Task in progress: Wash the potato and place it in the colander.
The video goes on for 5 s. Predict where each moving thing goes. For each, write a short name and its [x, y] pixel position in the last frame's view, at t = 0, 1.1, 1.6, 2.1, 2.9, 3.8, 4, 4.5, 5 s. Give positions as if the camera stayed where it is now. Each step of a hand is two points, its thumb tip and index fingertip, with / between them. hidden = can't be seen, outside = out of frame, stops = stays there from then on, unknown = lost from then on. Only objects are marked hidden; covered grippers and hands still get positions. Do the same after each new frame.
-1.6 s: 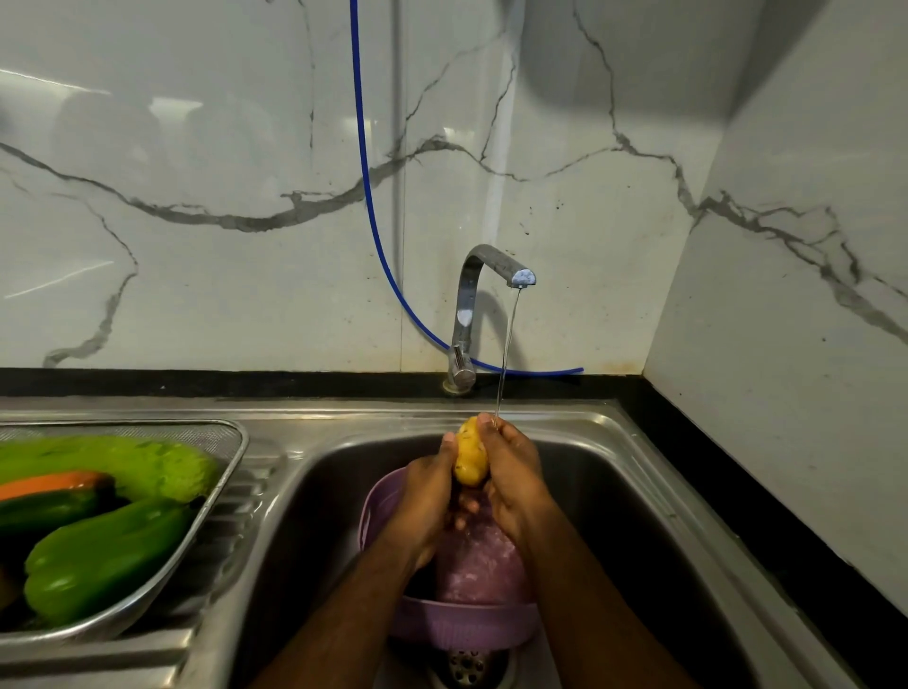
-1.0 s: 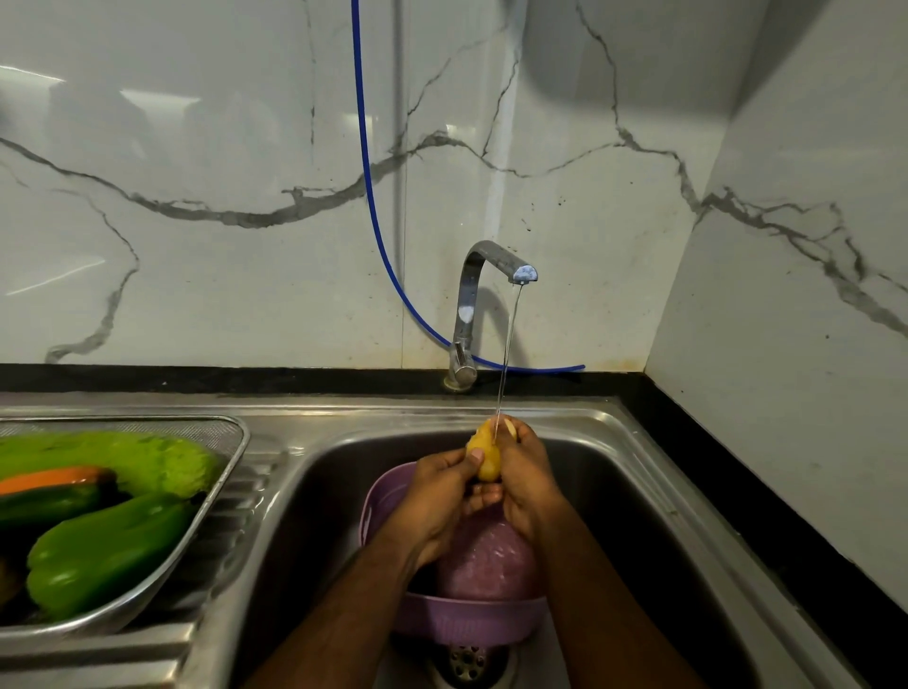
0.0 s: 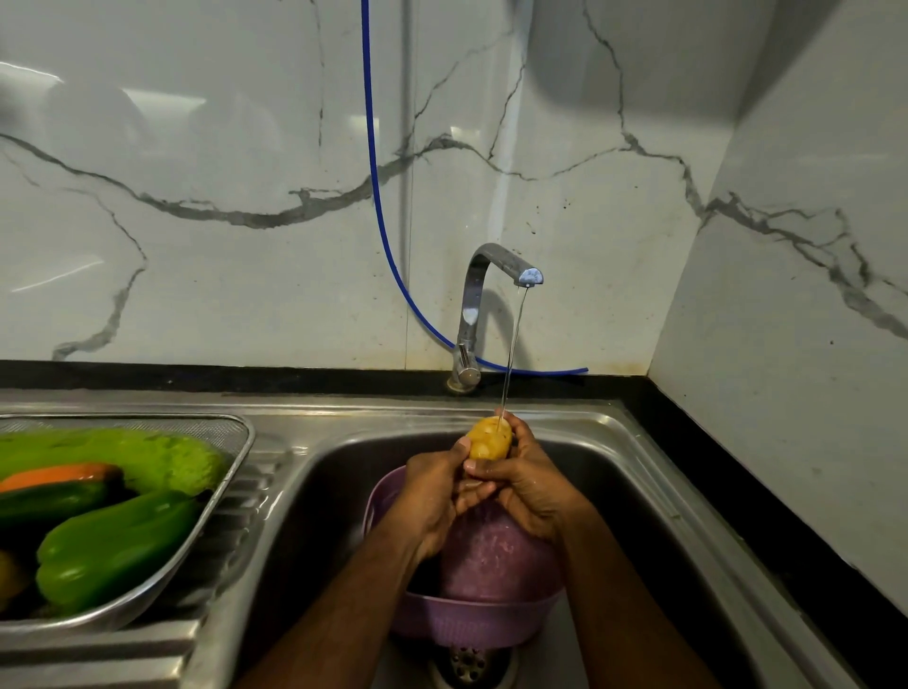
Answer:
yellow potato: [490, 440] [485, 464] [485, 452] [475, 443] [482, 448] [487, 449] [474, 448] [484, 440] [476, 445]
left hand: [469, 439]/[490, 447] [476, 479]/[487, 464] [485, 463]/[475, 437] [473, 440]/[455, 408] [479, 459]/[490, 433] [477, 463]/[486, 455] [466, 454]/[479, 452] [477, 457]/[486, 436] [473, 454]/[469, 433]
right hand: [463, 472]/[483, 409] [509, 417]/[473, 433] [506, 424]/[492, 423] [471, 430]/[471, 437] [478, 430]/[479, 414] [506, 427]/[486, 433] [482, 445]/[474, 424] [474, 430]/[484, 416] [462, 450]/[462, 434]

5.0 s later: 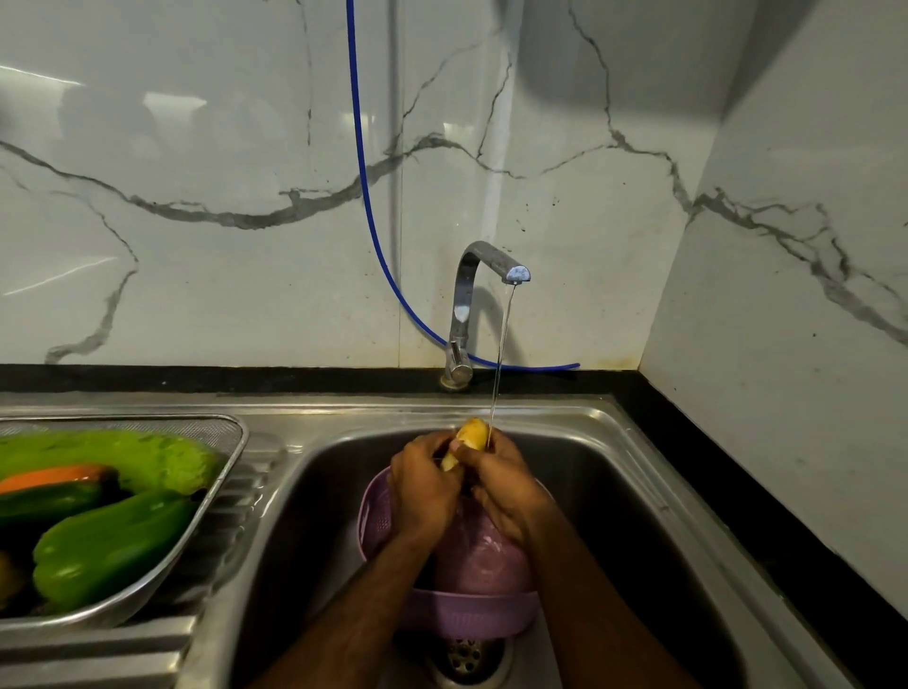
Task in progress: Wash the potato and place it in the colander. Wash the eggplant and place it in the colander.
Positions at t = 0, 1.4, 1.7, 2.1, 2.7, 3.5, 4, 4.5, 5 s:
yellow potato: [468, 440] [474, 429] [483, 447] [479, 443] [431, 453] [121, 409] outside outside outside
left hand: [465, 449]/[461, 428] [456, 427]/[485, 438] [467, 445]/[484, 454] [453, 468]/[473, 477] [366, 441]/[364, 448] outside outside outside [344, 410]/[347, 418]
right hand: [455, 446]/[455, 430] [487, 407]/[482, 431] [507, 414]/[475, 443] [460, 456]/[480, 450] [402, 475]/[427, 455] outside/[28, 403] outside outside [406, 421]/[394, 429]

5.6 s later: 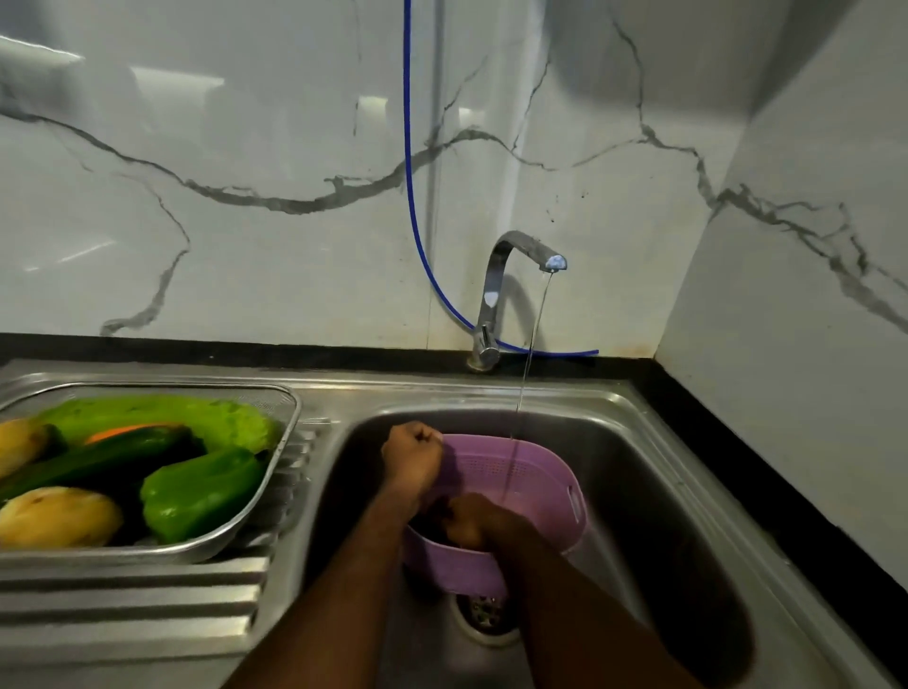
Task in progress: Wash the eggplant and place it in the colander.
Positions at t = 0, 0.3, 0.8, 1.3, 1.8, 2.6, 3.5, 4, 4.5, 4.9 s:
slender purple eggplant: [462, 504] [471, 497] [509, 425] [511, 431] [512, 441] [509, 418] [513, 416] [511, 418] [508, 415] [520, 419]
left hand: [433, 445]/[444, 446] [443, 451]/[448, 453] [495, 455]/[500, 467] [507, 447]/[522, 464] [510, 472]/[516, 454] [493, 429]/[505, 453] [520, 437]/[521, 439] [505, 435]/[509, 438] [501, 430]/[503, 436] [510, 421]/[518, 456]
right hand: [429, 518]/[433, 516] [475, 483]/[465, 461] [494, 419]/[509, 395] [525, 389]/[494, 410] [515, 386]/[498, 412] [511, 439]/[510, 410] [516, 400]/[500, 413] [498, 416]/[492, 413] [478, 419]/[476, 415] [509, 397]/[491, 410]

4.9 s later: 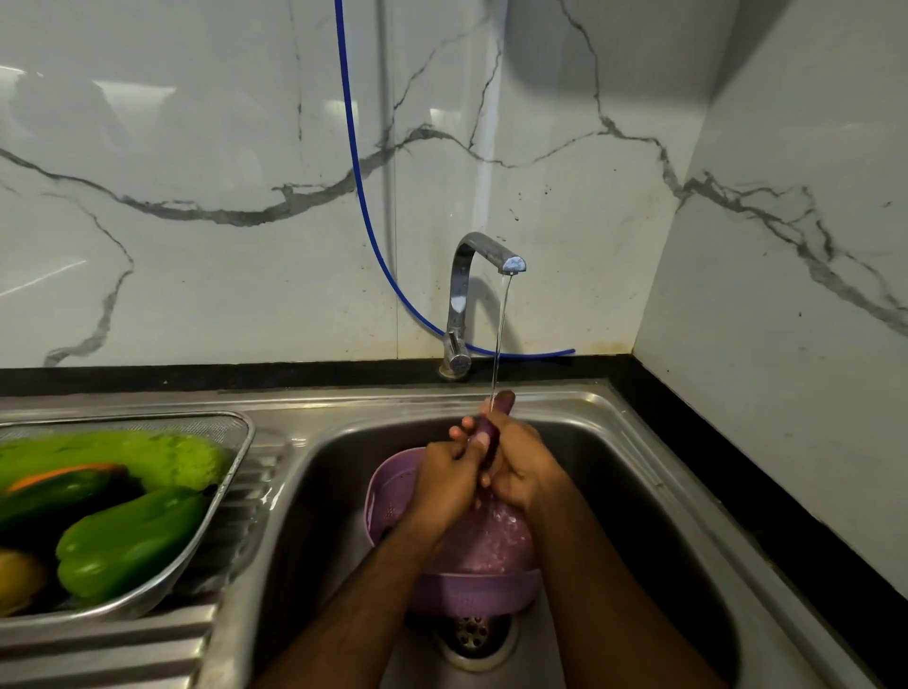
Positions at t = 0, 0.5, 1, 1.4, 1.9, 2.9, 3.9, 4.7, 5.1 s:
slender purple eggplant: [491, 429] [481, 425] [466, 421] [473, 420] [486, 419] [496, 413] [485, 428] [485, 435] [504, 424]
left hand: [481, 432]/[490, 469] [476, 432]/[497, 462] [455, 420]/[479, 454] [467, 430]/[488, 461] [485, 440]/[503, 460] [487, 429]/[482, 408] [466, 456]/[482, 469] [479, 458]/[480, 439] [478, 433]/[488, 425]
right hand: [480, 406]/[463, 420] [480, 403]/[460, 423] [463, 419]/[450, 430] [477, 411]/[450, 429] [502, 402]/[462, 427] [499, 404]/[467, 416] [474, 399]/[468, 408] [484, 389]/[478, 401] [506, 395]/[500, 395]

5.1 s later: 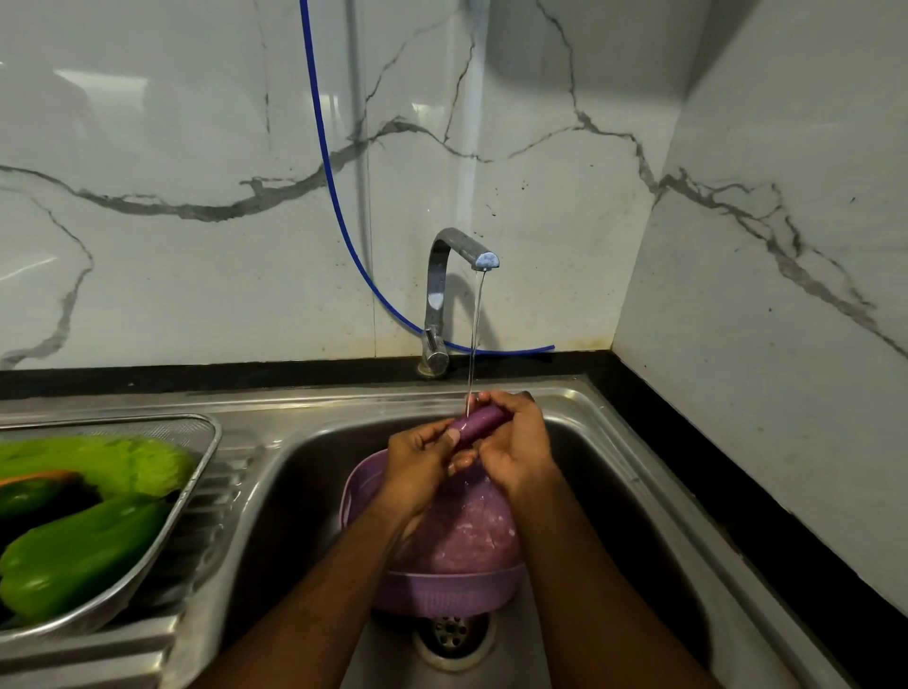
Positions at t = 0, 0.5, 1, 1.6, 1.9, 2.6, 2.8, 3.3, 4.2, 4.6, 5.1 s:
slender purple eggplant: [481, 422] [467, 403] [474, 412] [474, 413] [474, 415] [433, 449] [439, 436] [456, 431] [453, 450] [450, 438] [442, 438]
left hand: [455, 432]/[465, 423] [446, 420]/[448, 420] [462, 421]/[470, 409] [455, 419]/[469, 418] [446, 422]/[454, 428] [421, 476]/[421, 450] [426, 448]/[423, 424] [432, 437]/[431, 412] [444, 468]/[450, 450] [445, 457]/[449, 443] [401, 459]/[396, 448]
right hand: [483, 392]/[478, 393] [451, 403]/[452, 402] [471, 387]/[462, 412] [464, 395]/[459, 418] [459, 423]/[447, 417] [452, 433]/[449, 429] [468, 429]/[461, 428] [480, 417]/[480, 416] [452, 440]/[453, 422] [448, 424]/[451, 410] [434, 438]/[431, 432]

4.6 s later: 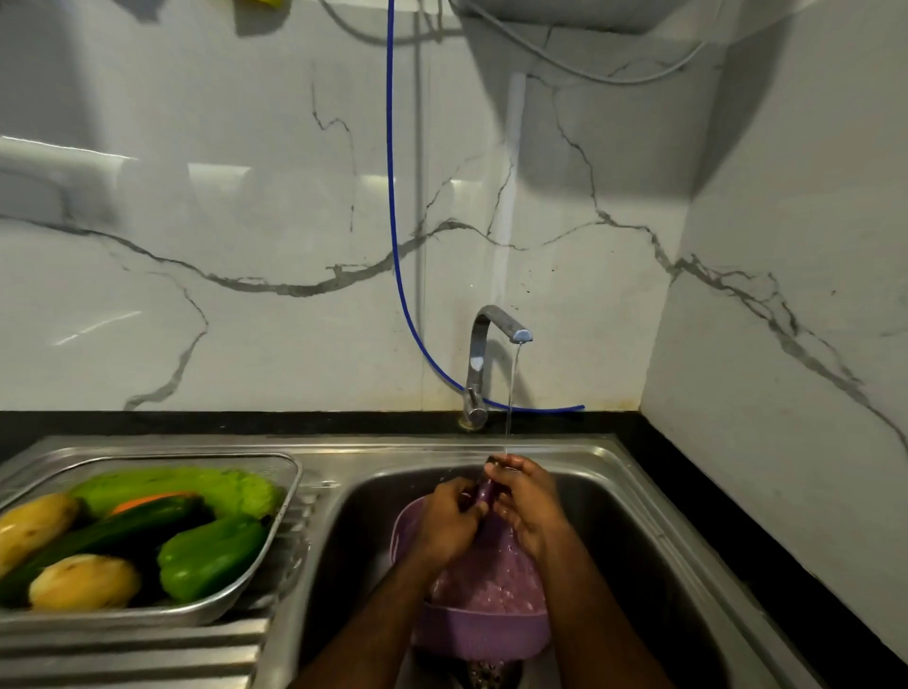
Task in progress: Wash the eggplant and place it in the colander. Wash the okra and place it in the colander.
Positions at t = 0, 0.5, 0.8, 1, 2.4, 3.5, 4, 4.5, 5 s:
slender purple eggplant: [485, 487] [479, 486] [419, 479] [341, 471] [147, 524] stops
small green okra: [415, 585] [415, 585] hidden hidden hidden hidden [484, 495] [501, 487] [505, 494]
left hand: [482, 504]/[485, 491] [445, 501]/[440, 492] [372, 452]/[370, 455] [271, 445]/[262, 453] [408, 452]/[408, 461] [432, 515]/[443, 511] [469, 515]/[467, 507] [481, 492]/[498, 530] [502, 516]/[510, 518]
right hand: [485, 474]/[487, 461] [473, 485]/[470, 480] [406, 470]/[421, 465] [319, 473]/[334, 459] [457, 495]/[445, 500] unknown

